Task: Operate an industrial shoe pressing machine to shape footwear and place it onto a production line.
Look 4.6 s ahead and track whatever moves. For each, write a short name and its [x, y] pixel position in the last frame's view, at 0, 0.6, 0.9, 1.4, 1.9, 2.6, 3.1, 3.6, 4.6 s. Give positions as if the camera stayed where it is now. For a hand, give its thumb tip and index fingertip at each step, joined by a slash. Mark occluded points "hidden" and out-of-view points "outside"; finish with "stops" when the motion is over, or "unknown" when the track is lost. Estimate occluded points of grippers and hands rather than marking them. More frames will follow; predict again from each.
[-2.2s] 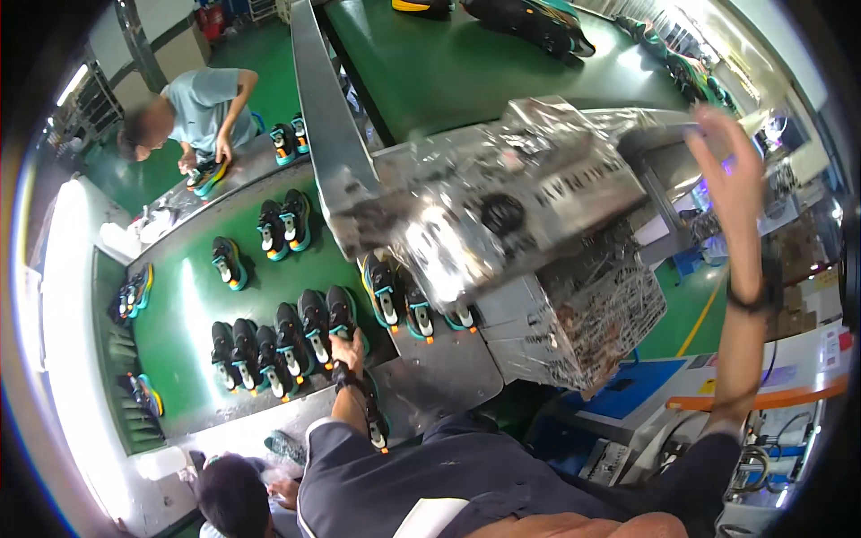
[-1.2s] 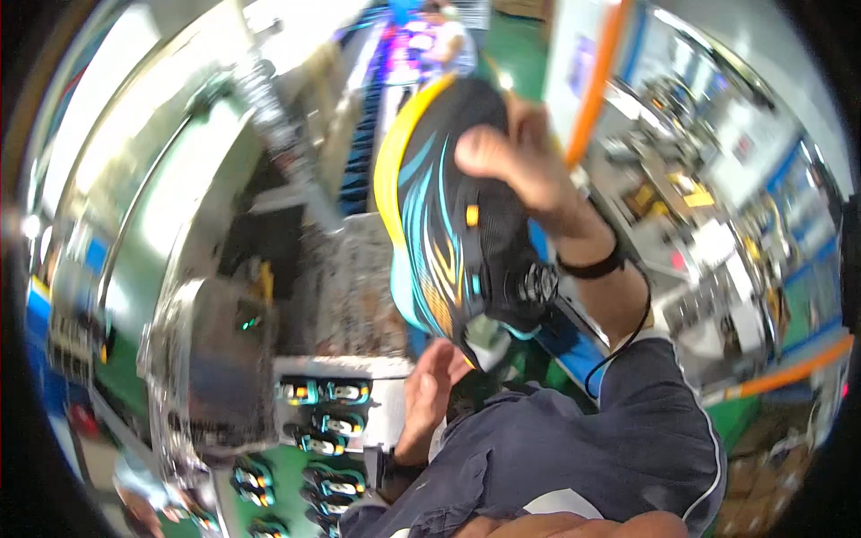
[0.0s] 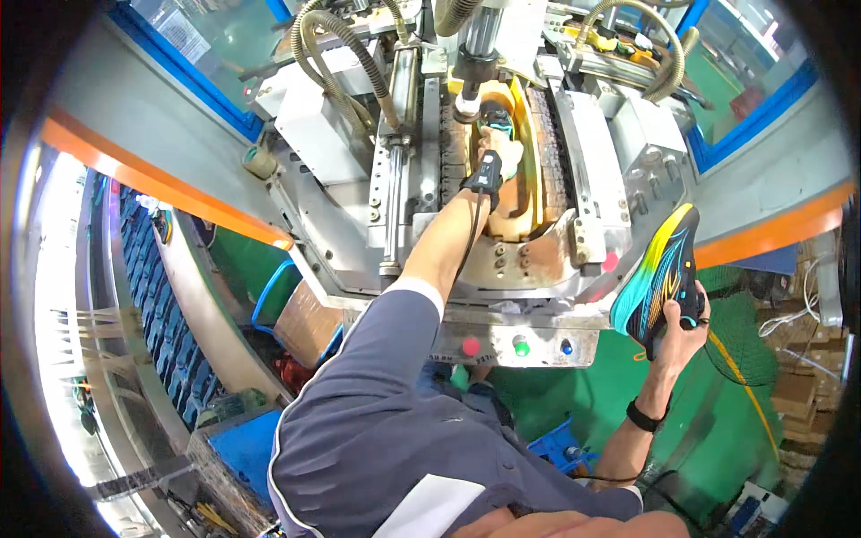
black sneaker with teal and yellow sole: [659, 280] [480, 134] [465, 146] [467, 158] hidden hidden hidden hidden [521, 132]
black sneaker with teal and yellow sole: [496, 128] [356, 297] [317, 368] [363, 452] outside outside hidden hidden hidden
black sneaker with teal and yellow sole: hidden hidden hidden hidden hidden outside hidden [271, 517] [673, 232]
left hand: [519, 143]/[486, 129] [311, 324]/[322, 305] [301, 404]/[305, 395] [359, 481]/[364, 471] outside outside outside/[302, 534] [263, 506]/[284, 474] [534, 144]/[518, 133]
right hand: [677, 298]/[696, 279] [476, 113]/[494, 111] [454, 143]/[469, 122] [408, 316]/[401, 311] [140, 479]/[135, 474] outside unknown

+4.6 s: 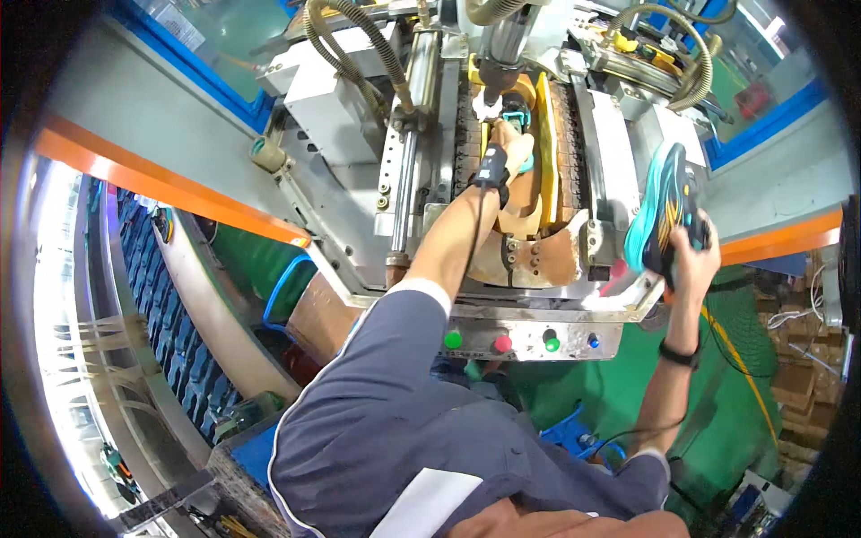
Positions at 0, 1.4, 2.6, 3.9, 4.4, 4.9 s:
black sneaker with teal and yellow sole: [513, 124] [389, 512] hidden hidden hidden hidden
black sneaker with teal and yellow sole: [669, 215] [491, 185] [491, 185] [491, 185] [545, 144] [475, 276]
black sneaker with teal and yellow sole: hidden hidden outside [627, 334] [686, 323] [555, 158]
left hand: [525, 134]/[509, 125] [388, 520]/[394, 515] [386, 516]/[392, 522] [602, 355]/[582, 305] [562, 165]/[536, 153] [439, 310]/[440, 287]
right hand: [678, 225]/[695, 208] [421, 318]/[413, 314] outside [627, 350]/[647, 314] [694, 339]/[713, 321] [564, 137]/[579, 133]

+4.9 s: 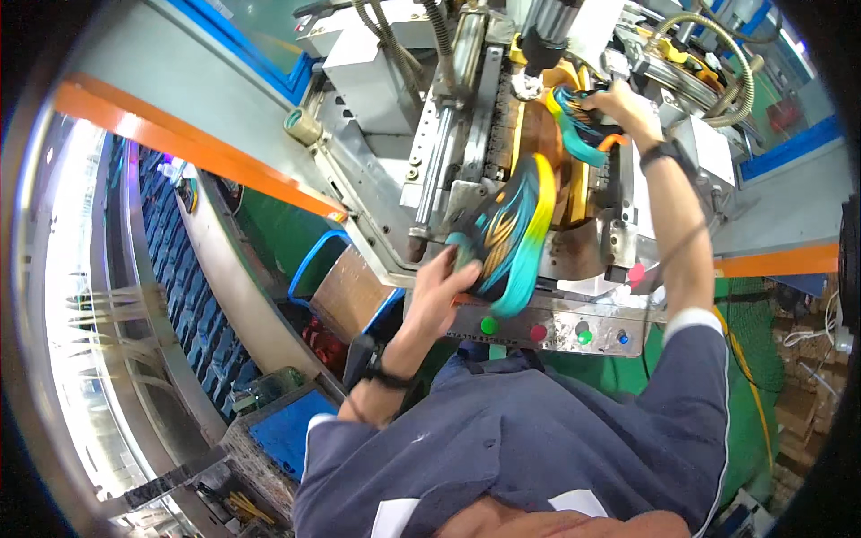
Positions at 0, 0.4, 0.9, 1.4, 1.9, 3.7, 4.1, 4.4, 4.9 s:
black sneaker with teal and yellow sole: [509, 235] [382, 362] [416, 447] [376, 532] [387, 495] [341, 537] outside outside hidden
black sneaker with teal and yellow sole: [587, 124] [554, 130] [569, 114] stops
black sneaker with teal and yellow sole: hidden hidden hidden hidden hidden hidden [201, 535] outside [326, 526]
left hand: [474, 266]/[473, 246] [388, 402]/[379, 384] [422, 459]/[422, 447] [396, 530]/[396, 525] [390, 507]/[395, 500] [350, 514]/[353, 519] [365, 519]/[364, 517] [340, 520]/[334, 511] [319, 533]/[335, 514]
right hand: [595, 104]/[609, 101] [557, 115]/[562, 100] [470, 290]/[465, 286] [409, 292]/[407, 286] [486, 287]/[493, 281] unknown

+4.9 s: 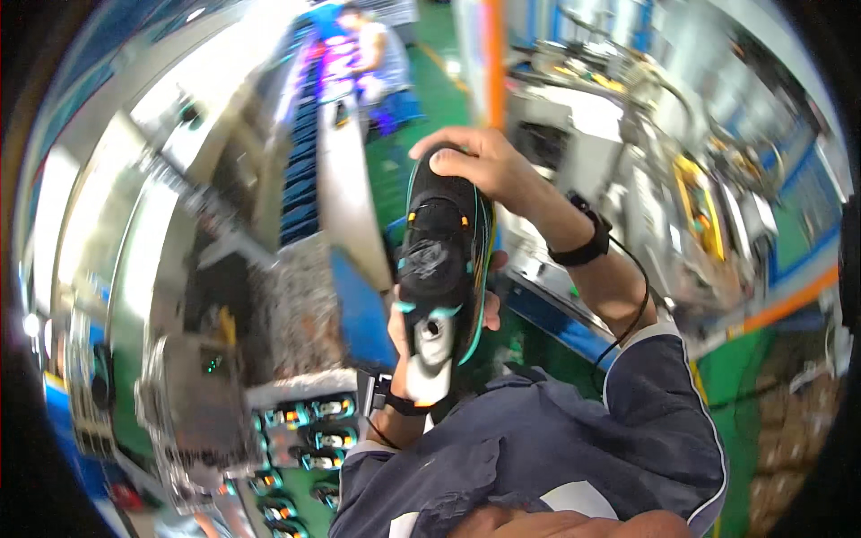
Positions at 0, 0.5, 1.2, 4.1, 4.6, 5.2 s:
black sneaker with teal and yellow sole: [654, 176] [654, 176] [644, 190] [267, 492] hidden hidden
black sneaker with teal and yellow sole: [444, 262] [681, 234] [688, 190] hidden hidden [732, 200]
black sneaker with teal and yellow sole: hidden hidden hidden hidden [132, 295] [647, 211]
left hand: [412, 283]/[470, 250] [672, 226]/[656, 206] [633, 185]/[629, 187] [278, 485]/[280, 496] [309, 436]/[319, 419] [615, 234]/[612, 213]
right hand: [439, 163]/[420, 159] [686, 250]/[690, 236] [699, 176]/[706, 180] unknown

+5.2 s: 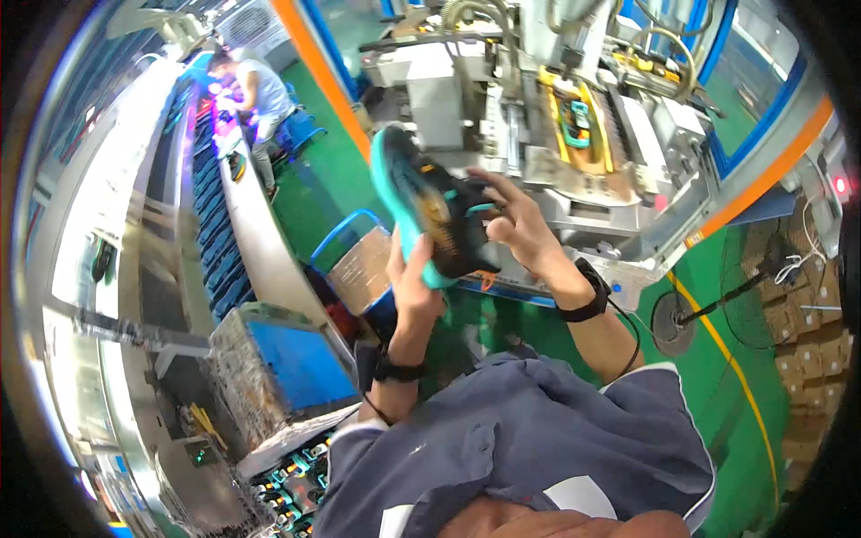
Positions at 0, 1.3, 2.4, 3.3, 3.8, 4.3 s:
black sneaker with teal and yellow sole: [576, 121] [421, 146] [373, 477] [337, 511] [346, 507] [346, 507]
black sneaker with teal and yellow sole: [433, 208] [549, 120] [559, 116] stops
left hand: [424, 239]/[426, 208] [409, 189]/[407, 190] [379, 474]/[386, 475] [340, 498]/[342, 521] [328, 480]/[320, 492] [330, 481]/[321, 494]
right hand: [492, 209]/[472, 174] [544, 100]/[557, 98] [448, 235]/[443, 228] [107, 340]/[94, 334] unknown

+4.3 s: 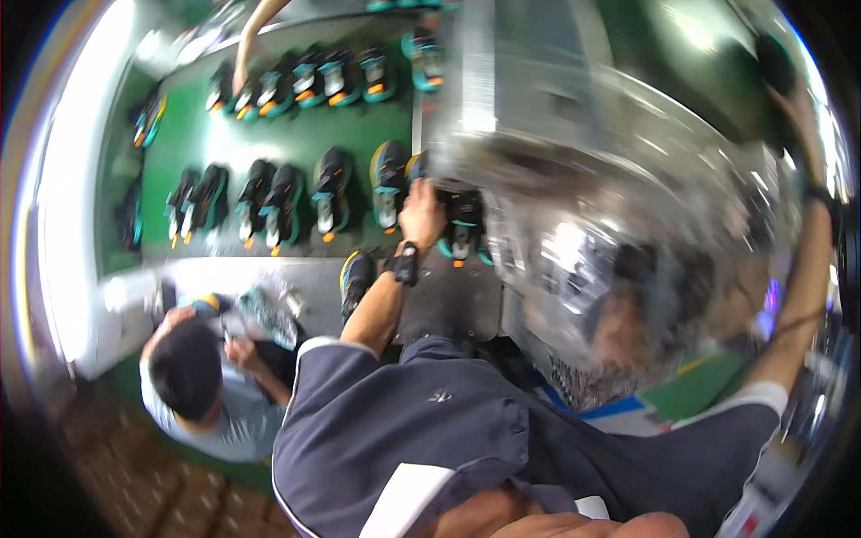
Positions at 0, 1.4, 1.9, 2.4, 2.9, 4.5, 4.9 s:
black sneaker with teal and yellow sole: [531, 525] [531, 525] [523, 533] [566, 503] [529, 479] [405, 64] hidden
black sneaker with teal and yellow sole: [776, 74] outside outside [524, 529] outside hidden hidden
left hand: [438, 207]/[427, 178] outside outside/[527, 537] [568, 519]/[576, 501] [532, 493]/[530, 481] [420, 84]/[391, 64] [483, 293]/[488, 296]
right hand: [773, 81]/[790, 63] outside outside [533, 532]/outside [520, 479]/[522, 478] unknown

